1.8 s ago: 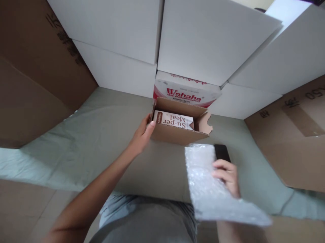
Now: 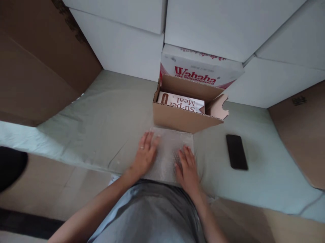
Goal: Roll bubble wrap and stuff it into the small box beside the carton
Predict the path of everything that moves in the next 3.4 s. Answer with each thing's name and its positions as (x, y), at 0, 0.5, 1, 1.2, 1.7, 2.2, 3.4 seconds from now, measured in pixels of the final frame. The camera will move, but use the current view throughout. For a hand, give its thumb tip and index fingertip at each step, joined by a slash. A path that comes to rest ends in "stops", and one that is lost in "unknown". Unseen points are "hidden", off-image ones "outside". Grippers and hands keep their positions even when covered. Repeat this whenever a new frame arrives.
left hand: (156, 149)/(161, 138) (167, 161)/(168, 144) (160, 165)/(165, 154) (150, 182)/(161, 172) (151, 167)/(156, 163) (151, 154)/(154, 147) (155, 161)/(160, 154)
right hand: (179, 164)/(179, 149) (184, 161)/(187, 147) (186, 160)/(189, 145) (181, 185)/(179, 163) (192, 172)/(188, 167) (190, 165)/(193, 155) (194, 168)/(189, 161)

